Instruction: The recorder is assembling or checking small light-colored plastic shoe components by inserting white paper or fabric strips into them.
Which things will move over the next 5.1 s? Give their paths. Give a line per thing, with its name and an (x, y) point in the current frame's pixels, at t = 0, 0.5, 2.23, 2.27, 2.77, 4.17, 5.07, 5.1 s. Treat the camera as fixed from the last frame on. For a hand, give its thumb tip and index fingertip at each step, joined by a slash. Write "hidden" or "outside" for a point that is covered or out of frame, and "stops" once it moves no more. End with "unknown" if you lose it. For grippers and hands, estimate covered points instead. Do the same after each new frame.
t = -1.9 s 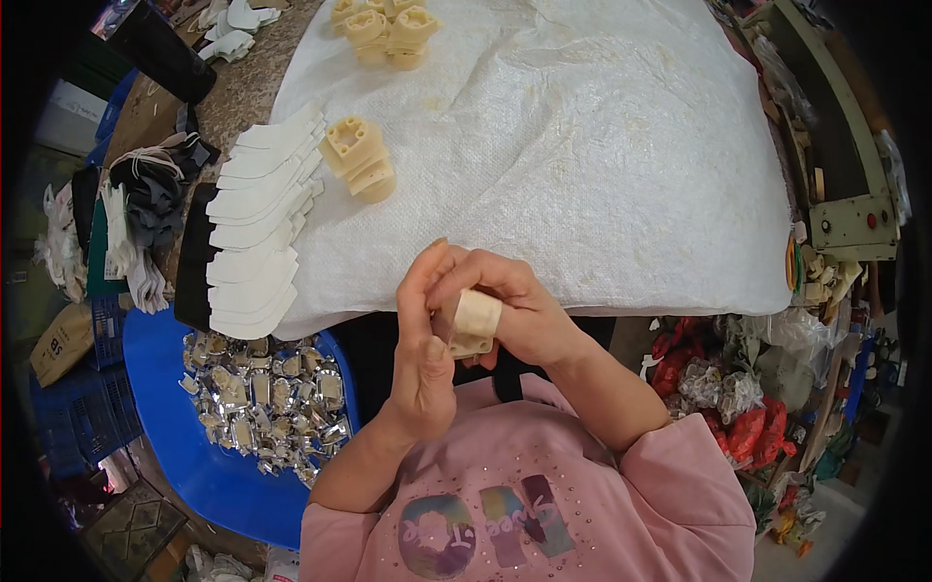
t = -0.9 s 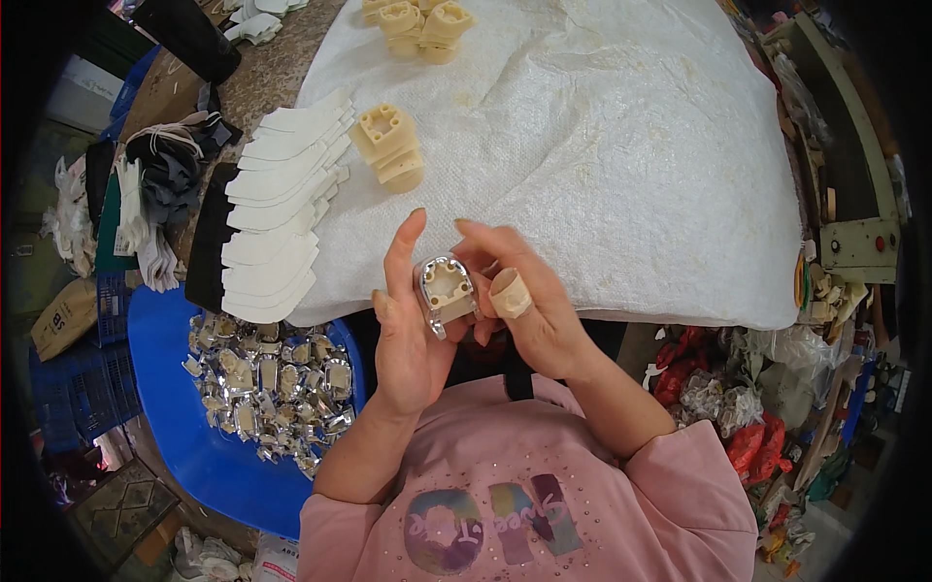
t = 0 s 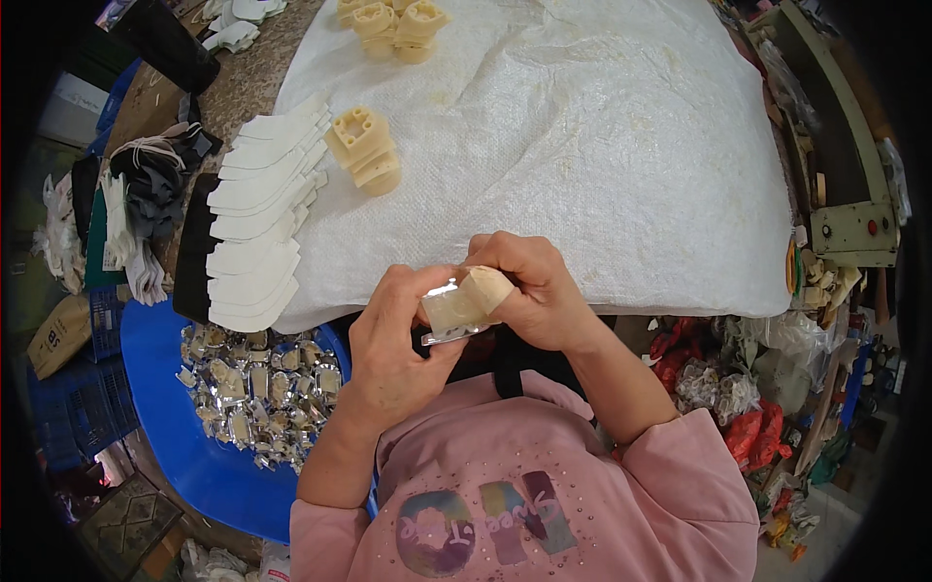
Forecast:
beige plastic heel block: (355, 129) (355, 129) (355, 129) (355, 129) (355, 129) (355, 129) (415, 100) (417, 101)
beige plastic heel block: (366, 151) (366, 151) (366, 151) (366, 151) (366, 151) (366, 151) (403, 110) (405, 111)
beige plastic heel block: (374, 169) (374, 169) (374, 169) (374, 169) (374, 169) (374, 169) (391, 128) (393, 129)
curved white-backed silver strip: (255, 316) (255, 316) (255, 316) (255, 316) (276, 322) (365, 269) (404, 192) (405, 192)
left hand: (465, 326)/(449, 272) (480, 304)/(434, 284) (241, 308)/(217, 292) (243, 307)/(221, 293) (255, 311)/(233, 301) (358, 307)/(337, 258) (390, 202)/(397, 160) (396, 200)/(407, 154)
right hand: (469, 284)/(467, 283) (472, 267)/(448, 263) (267, 273)/(238, 265) (268, 272)/(238, 264) (285, 289)/(256, 281) (379, 297)/(358, 283) (396, 135)/(411, 95) (398, 130)/(416, 95)

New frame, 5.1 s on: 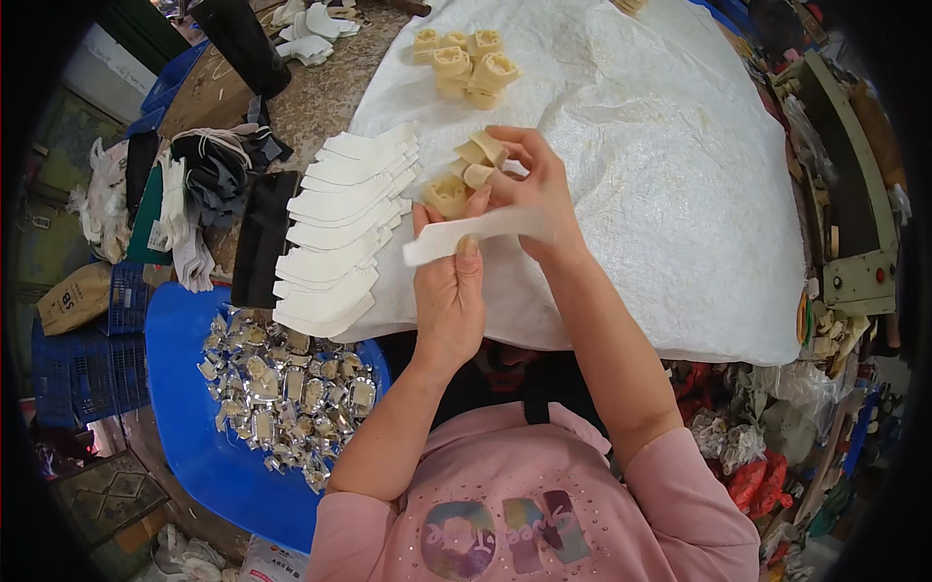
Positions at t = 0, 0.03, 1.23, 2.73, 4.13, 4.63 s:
beige plastic heel block: (488, 147) (489, 148) (563, 257) (501, 317) (486, 314) (515, 353)
beige plastic heel block: (475, 154) (476, 155) (506, 218) stops
beige plastic heel block: (462, 169) (462, 170) (512, 241) stops
curved white-backed silver strip: (473, 230) (476, 230) (450, 275) (475, 319) (498, 329) (526, 332)
left hand: (462, 237)/(467, 199) (469, 236)/(477, 195) (433, 288)/(453, 254) (457, 324)/(469, 308) (475, 332)/(473, 330) (500, 368)/(504, 364)
right hand: (468, 177)/(482, 141) (471, 172)/(486, 142) (573, 260)/(568, 225) (528, 340)/(515, 321) (512, 348)/(510, 323) (554, 326)/(536, 314)

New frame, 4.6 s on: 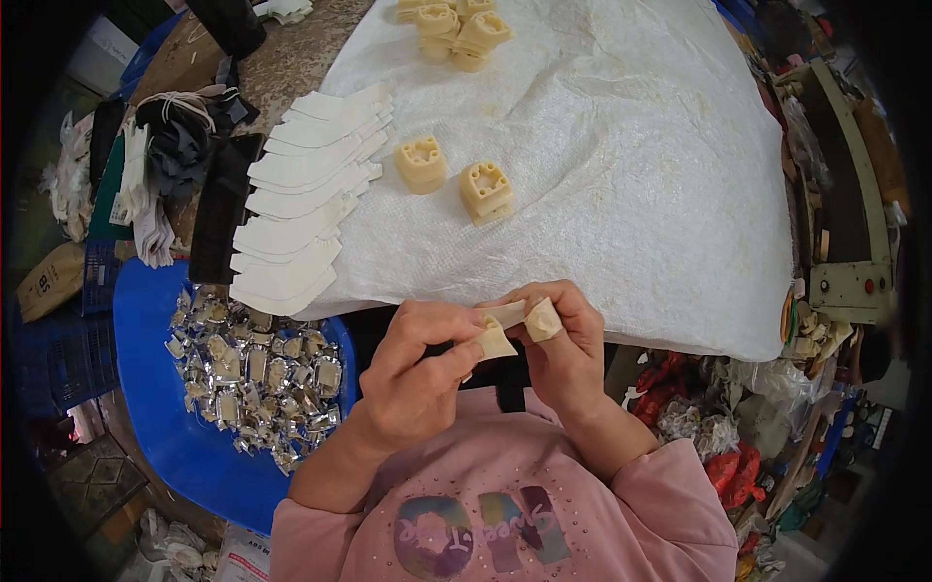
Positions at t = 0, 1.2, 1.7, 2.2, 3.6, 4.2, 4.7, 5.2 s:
beige plastic heel block: (491, 338) (487, 331) (480, 306) (500, 327) (485, 341) (466, 315) (465, 322) (461, 310)
curved white-backed silver strip: (504, 314) (506, 344) (494, 331) (515, 324) (483, 321) (451, 298) (458, 312) (460, 297)
left hand: (474, 352)/(478, 350) (480, 340)/(475, 340) (484, 314)/(474, 300) (490, 316)/(473, 312) (462, 332)/(461, 268) (406, 307)/(437, 232) (463, 341)/(437, 243) (490, 390)/(428, 247)
right hand: (535, 309)/(515, 294) (493, 325)/(473, 276) (502, 307)/(498, 290) (520, 335)/(516, 320) (477, 333)/(450, 309) (482, 311)/(452, 273) (490, 318)/(479, 312) (468, 334)/(476, 302)

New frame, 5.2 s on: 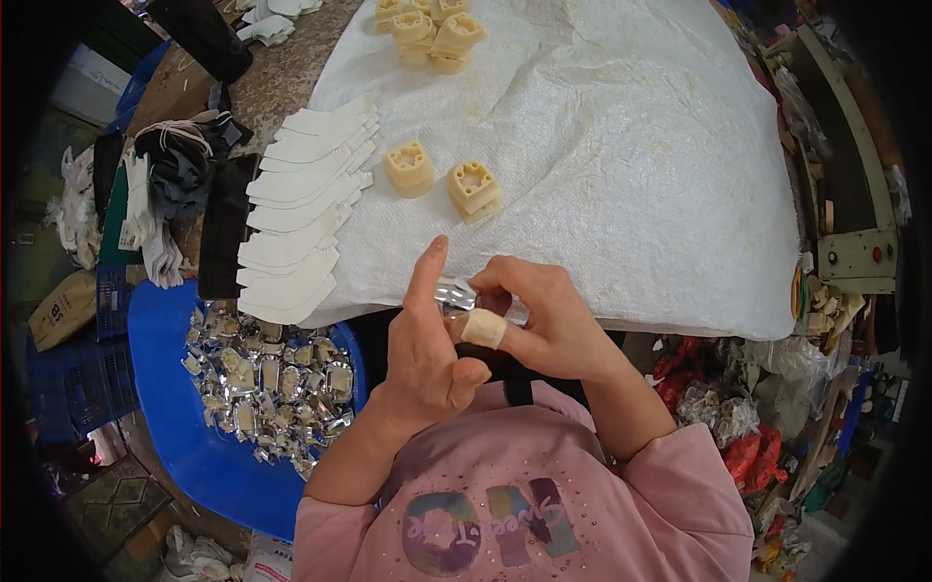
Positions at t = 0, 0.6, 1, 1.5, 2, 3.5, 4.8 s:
beige plastic heel block: (456, 306) (477, 322) (476, 325) (476, 311) (380, 311) hidden hidden
curved white-backed silver strip: (454, 294) (467, 344) (488, 347) (491, 332) (397, 297) hidden hidden
curved white-backed silver strip: hidden hidden hidden hidden hidden (289, 294) (416, 253)
fanned stack of white strips: (303, 205) (303, 205) (303, 205) (303, 205) (303, 205) (305, 154) (306, 200)
left hand: (484, 381)/(419, 248) (472, 336)/(472, 285) (491, 338)/(464, 302) (506, 316)/(455, 295) (408, 322)/(354, 287) (277, 300)/(270, 272) (404, 257)/(444, 241)
right hand: (466, 329)/(473, 298) (490, 295)/(488, 304) (498, 295)/(479, 301) (506, 276)/(470, 271) (437, 278)/(419, 253) (330, 243)/(331, 229) (505, 208)/(470, 175)

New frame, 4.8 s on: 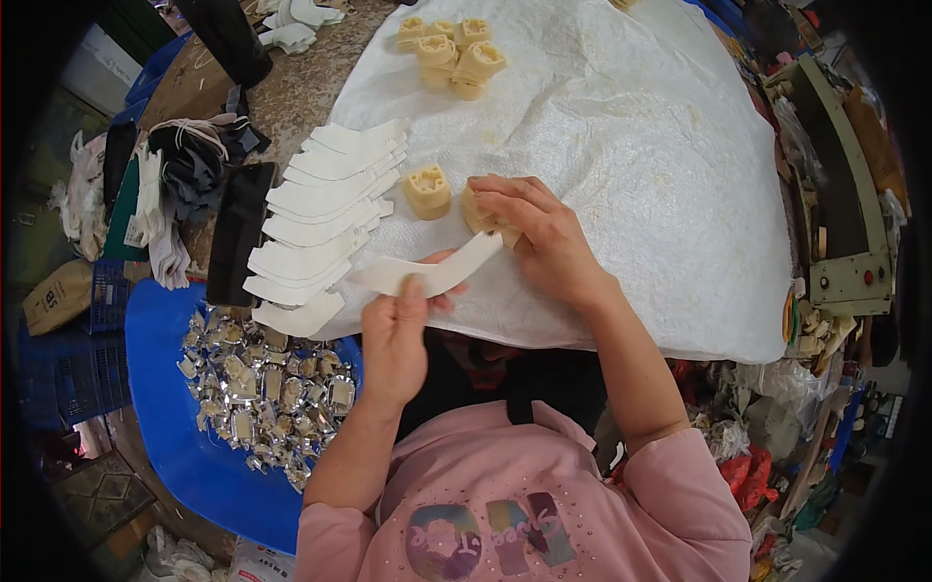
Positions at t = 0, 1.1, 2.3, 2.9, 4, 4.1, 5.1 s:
beige plastic heel block: (482, 205) (533, 293) (478, 319) (482, 306) (441, 314) (447, 317) (483, 333)
curved white-backed silver strip: (430, 275) (433, 288) (442, 313) (482, 327) (477, 278) (481, 281) (505, 339)
left hand: (419, 279)/(455, 265) (409, 294)/(445, 272) (409, 324)/(426, 295) (461, 337)/(468, 307) (436, 334)/(435, 333) (441, 337)/(441, 336) (467, 346)/(466, 344)
right hand: (512, 234)/(481, 202) (530, 316)/(543, 263) (493, 333)/(496, 322) (499, 323)/(492, 312) (491, 343)/(495, 313) (493, 343)/(494, 316) (511, 328)/(490, 314)

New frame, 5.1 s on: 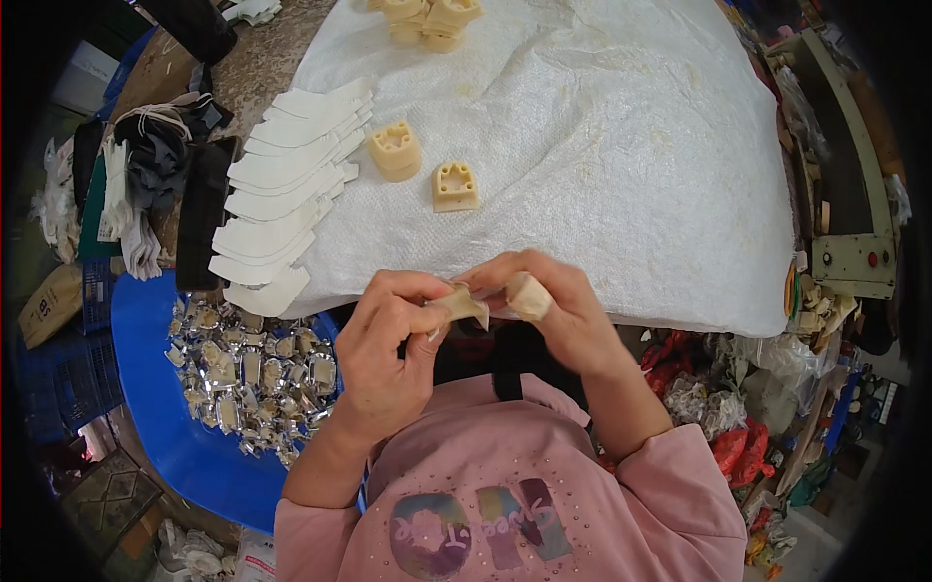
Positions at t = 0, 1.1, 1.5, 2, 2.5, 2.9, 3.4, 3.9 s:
beige plastic heel block: (460, 304) (458, 291) (459, 297) (434, 319) (461, 345) (432, 303) (437, 293) (447, 310)
curved white-backed silver strip: (486, 310) (478, 323) (460, 314) (451, 306) (433, 297) (419, 290) (436, 283) (434, 334)
left hand: (445, 318)/(442, 317) (459, 304)/(450, 294) (452, 324)/(451, 317) (418, 323)/(423, 246) (431, 339)/(438, 255) (417, 301)/(415, 239) (447, 323)/(390, 220) (448, 326)/(438, 271)
right hand: (493, 297)/(470, 282) (473, 296)/(476, 283) (467, 308)/(445, 260) (439, 350)/(439, 290) (444, 314)/(431, 313) (453, 317)/(416, 273) (445, 297)/(450, 246) (456, 261)/(452, 275)

